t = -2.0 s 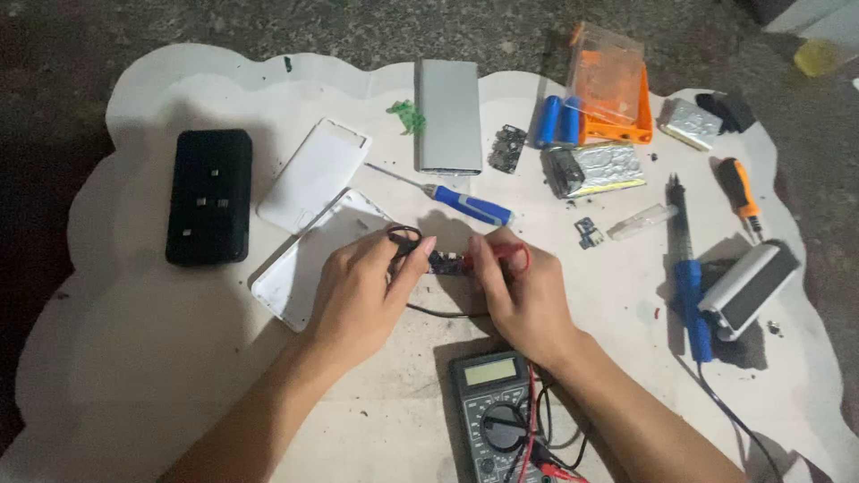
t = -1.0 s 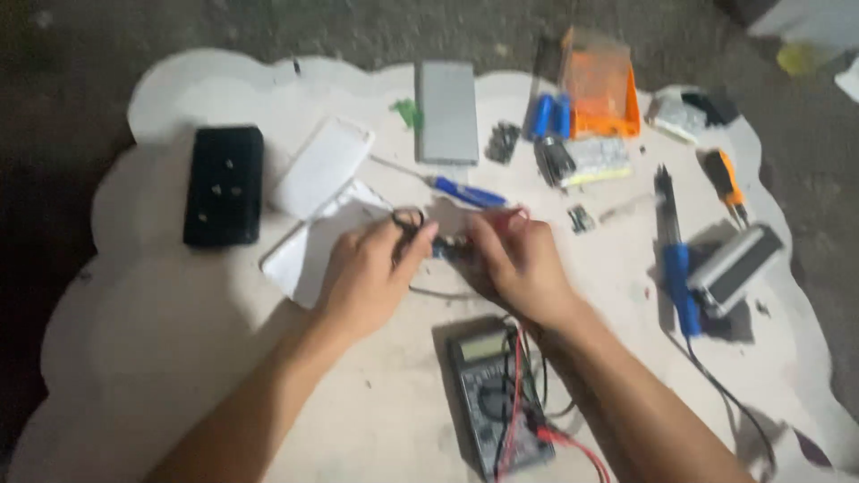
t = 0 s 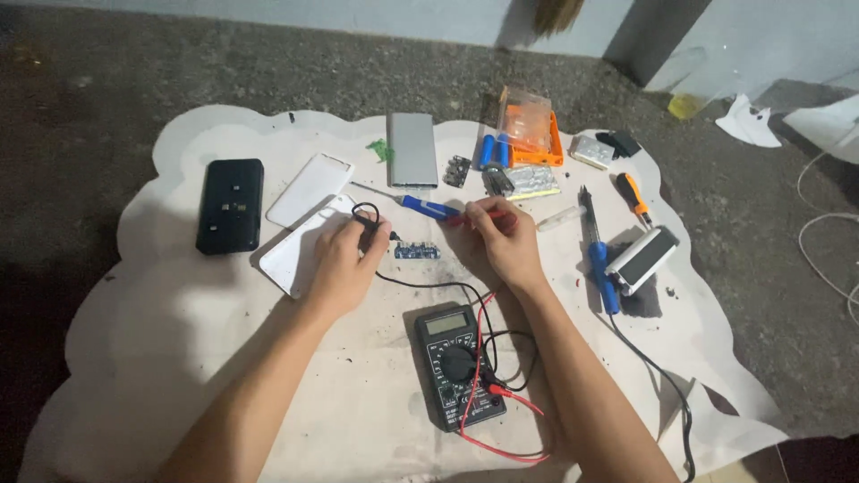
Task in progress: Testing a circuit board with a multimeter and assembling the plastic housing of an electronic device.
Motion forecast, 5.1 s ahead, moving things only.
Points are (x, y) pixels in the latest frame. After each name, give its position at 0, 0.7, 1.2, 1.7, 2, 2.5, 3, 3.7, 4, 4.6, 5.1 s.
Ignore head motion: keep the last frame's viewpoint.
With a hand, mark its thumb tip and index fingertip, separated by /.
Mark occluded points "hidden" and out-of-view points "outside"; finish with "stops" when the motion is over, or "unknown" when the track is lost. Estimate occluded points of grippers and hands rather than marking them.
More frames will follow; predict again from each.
black multimeter probe: (374, 229) (380, 233) (378, 229) (397, 199) (413, 206) (407, 217) (399, 226) (395, 230) (396, 230) (399, 232) (397, 224)
red multimeter probe: (478, 217) (470, 223) (467, 223) (454, 222) (460, 224) (468, 225) (478, 217) (486, 223) (489, 225) (464, 238) (486, 239)
left hand: (385, 227)/(378, 231) (388, 221)/(386, 238) (392, 226)/(386, 226) (412, 202)/(394, 213) (427, 208)/(409, 221) (430, 211)/(410, 237) (413, 212)/(405, 244) (408, 216)/(408, 242) (408, 217)/(408, 241) (409, 218)/(410, 238) (411, 210)/(402, 238)
right hand: (469, 206)/(467, 210) (465, 204)/(466, 225) (463, 207)/(466, 222) (450, 216)/(454, 231) (446, 214)/(446, 225) (463, 208)/(464, 238) (472, 204)/(462, 224) (485, 210)/(470, 228) (488, 214)/(471, 232) (454, 226)/(456, 252) (476, 223)/(464, 241)

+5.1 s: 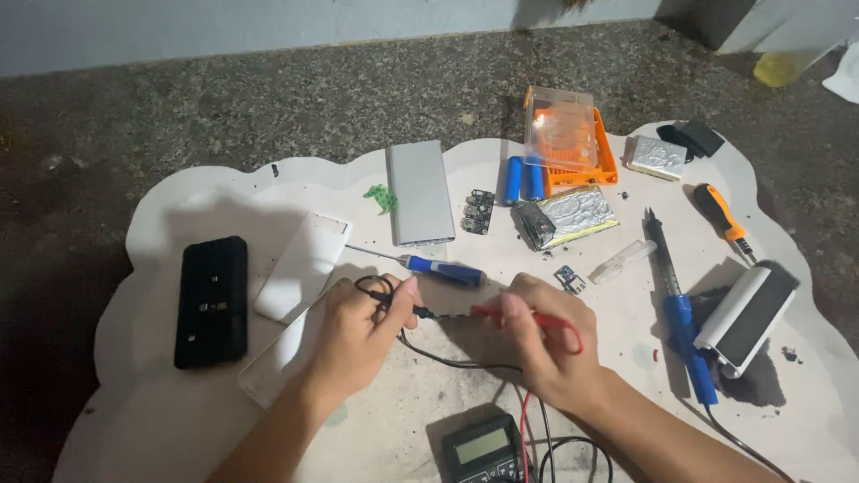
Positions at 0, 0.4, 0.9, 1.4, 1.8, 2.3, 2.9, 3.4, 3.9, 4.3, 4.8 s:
black multimeter probe: (400, 303) (401, 305) (402, 304) (416, 308) (416, 307) (415, 306) (421, 307) (422, 300) (422, 301) (418, 308) (417, 308)
red multimeter probe: (517, 317) (490, 305) (492, 302) (498, 305) (528, 294) (497, 305) (535, 286) (548, 284) (526, 294) (528, 291) (522, 300)
long blue circuit board: (446, 332) (450, 331) (454, 323) (455, 326) (463, 325) stops
left hand: (416, 284)/(409, 317) (417, 281)/(411, 312) (407, 287)/(418, 305) (435, 297)/(437, 317) (432, 294)/(431, 318) (431, 289)/(432, 314) (437, 292)/(435, 317) (439, 291)/(437, 321) (438, 291)/(439, 312) (432, 293)/(436, 318) (443, 292)/(447, 318)
right hand: (500, 298)/(488, 318) (477, 296)/(478, 320) (478, 286)/(481, 326) (478, 294)/(482, 334) (509, 273)/(491, 302) (482, 295)/(485, 319) (514, 265)/(508, 291) (539, 259)/(536, 296) (496, 282)/(503, 313) (504, 282)/(507, 307) (503, 293)/(510, 321)

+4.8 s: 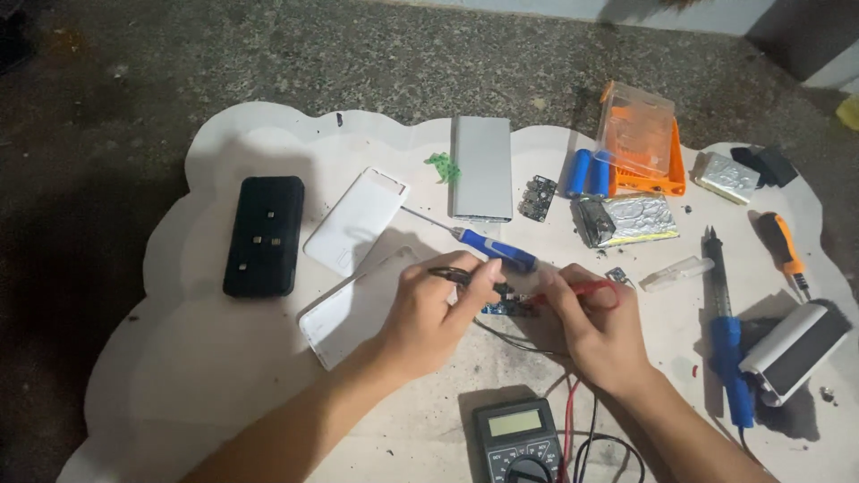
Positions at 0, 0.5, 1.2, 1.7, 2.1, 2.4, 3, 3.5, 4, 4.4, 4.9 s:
red multimeter probe: (566, 293) (590, 291) (574, 283) (566, 291) (551, 290) (552, 287) (567, 283) (575, 282) (571, 281) (572, 277) (568, 272)
left hand: (501, 268)/(496, 294) (496, 287)/(485, 315) (487, 268)/(471, 309) (487, 266)/(476, 294) (492, 276)/(486, 280) (467, 261)/(482, 273) (458, 266)/(469, 277) (471, 273)/(471, 280) (478, 270)/(474, 284) (466, 253)/(477, 275) (471, 258)/(479, 275)
right hand: (549, 282)/(549, 311) (554, 275)/(535, 300) (549, 269)/(544, 296) (539, 281)/(535, 297) (526, 289)/(531, 288) (545, 275)/(539, 285) (567, 256)/(551, 283) (574, 251)/(559, 283) (575, 252)/(559, 279) (575, 247)/(557, 280) (572, 245)/(559, 272)

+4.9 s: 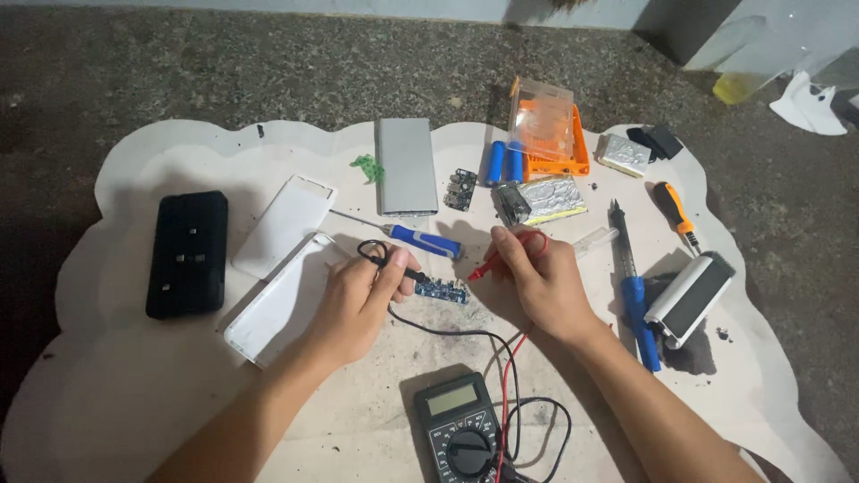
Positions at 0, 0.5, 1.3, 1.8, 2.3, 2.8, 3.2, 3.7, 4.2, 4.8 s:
long blue circuit board: (440, 290) (442, 291) (441, 291) (442, 289) (441, 290) (444, 288) (445, 279) (444, 276) (443, 277) (446, 270)
left hand: (401, 256)/(413, 271) (403, 260)/(413, 274) (403, 261)/(411, 279) (393, 256)/(402, 272) (390, 256)/(402, 275) (389, 252)/(403, 272) (388, 249)/(402, 267) (389, 249)/(403, 267) (388, 248)/(403, 264) (382, 242)/(399, 258)
right hand: (498, 233)/(491, 260) (504, 225)/(492, 247) (505, 234)/(499, 262) (489, 249)/(487, 274) (486, 248)/(483, 273) (502, 229)/(494, 263) (514, 222)/(497, 253) (513, 223)/(497, 250) (510, 224)/(497, 250) (519, 222)/(500, 243)

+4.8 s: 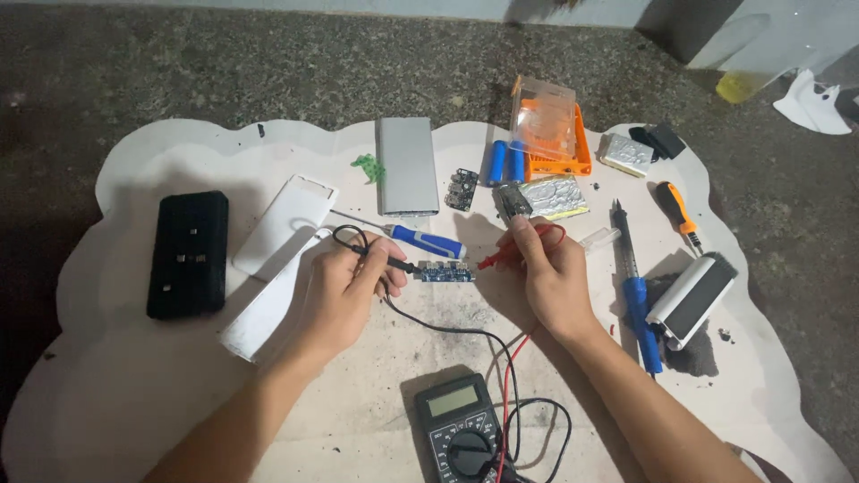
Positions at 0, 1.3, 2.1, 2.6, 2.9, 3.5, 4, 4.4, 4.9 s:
long blue circuit board: (446, 271) (445, 268) (446, 267) (443, 271) (442, 273) (440, 259) (438, 256) (439, 253) (436, 268)
left hand: (381, 243)/(399, 259) (381, 242)/(398, 260) (381, 242)/(400, 256) (390, 253)/(400, 265) (387, 250)/(400, 266) (370, 236)/(392, 252) (364, 234)/(389, 250) (362, 231)/(388, 249) (381, 248)/(393, 263)
right hand: (519, 222)/(500, 244) (517, 217)/(502, 241) (526, 216)/(517, 236) (507, 229)/(493, 250) (503, 244)/(493, 265) (523, 224)/(505, 245) (522, 225)/(504, 243) (530, 222)/(513, 236) (503, 236)/(490, 258)

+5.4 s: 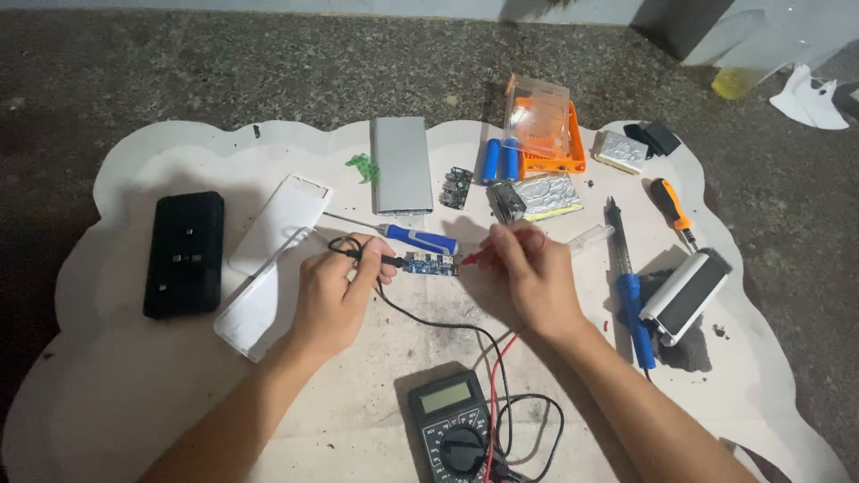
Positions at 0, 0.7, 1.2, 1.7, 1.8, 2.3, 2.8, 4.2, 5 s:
left hand: (373, 244)/(388, 258) (361, 229)/(382, 244) (371, 239)/(385, 254) (381, 249)/(392, 260) (382, 248)/(393, 260) (385, 249)/(394, 261) (383, 245)/(394, 258) (377, 242)/(393, 256) (369, 238)/(391, 253)
right hand: (492, 229)/(478, 254) (501, 225)/(489, 242) (498, 234)/(485, 250) (494, 236)/(480, 249) (497, 233)/(484, 245) (495, 233)/(484, 249) (486, 233)/(477, 251) (507, 221)/(494, 245) (510, 217)/(498, 236)

